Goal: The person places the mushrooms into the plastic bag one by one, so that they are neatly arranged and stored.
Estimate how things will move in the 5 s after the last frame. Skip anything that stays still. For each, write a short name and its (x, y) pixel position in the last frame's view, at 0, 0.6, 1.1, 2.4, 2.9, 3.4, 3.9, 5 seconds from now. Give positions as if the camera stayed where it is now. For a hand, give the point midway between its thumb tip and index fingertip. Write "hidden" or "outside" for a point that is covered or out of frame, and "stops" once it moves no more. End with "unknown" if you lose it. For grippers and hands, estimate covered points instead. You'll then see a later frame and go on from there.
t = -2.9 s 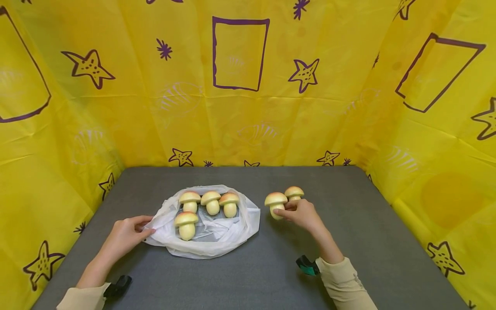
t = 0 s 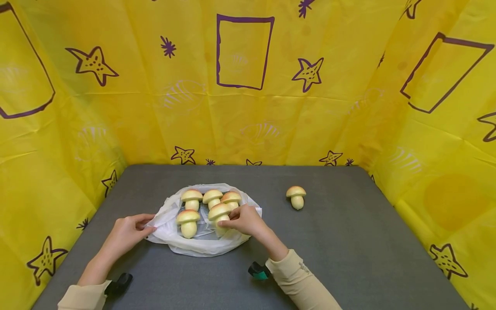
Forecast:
yellow mushroom with orange-tinted cap: (220, 216) (216, 220) (213, 223) stops
right hand: (220, 227) (214, 230) (213, 234) (218, 224) (230, 211) (244, 205) (259, 199) (283, 193)

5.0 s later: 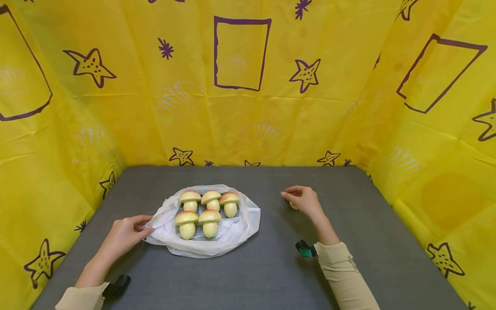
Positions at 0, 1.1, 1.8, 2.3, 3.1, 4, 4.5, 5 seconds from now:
yellow mushroom with orange-tinted cap: hidden (294, 198) (292, 197) (291, 197) (292, 198) (288, 199) (284, 200) (280, 201)
right hand: (281, 194) (299, 200) (294, 203) (293, 202) (293, 203) (289, 204) (285, 207) (279, 208)

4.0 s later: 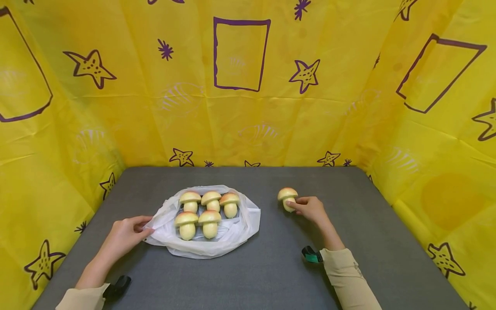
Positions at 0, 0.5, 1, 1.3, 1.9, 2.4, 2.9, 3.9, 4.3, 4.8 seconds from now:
yellow mushroom with orange-tinted cap: (288, 199) (284, 200) (279, 201) (276, 203) (266, 206) (258, 206) (248, 209) (233, 216) (232, 221) (232, 224)
right hand: (289, 204) (285, 207) (279, 208) (275, 211) (266, 214) (257, 215) (248, 218) (236, 226) (235, 230) (235, 233)

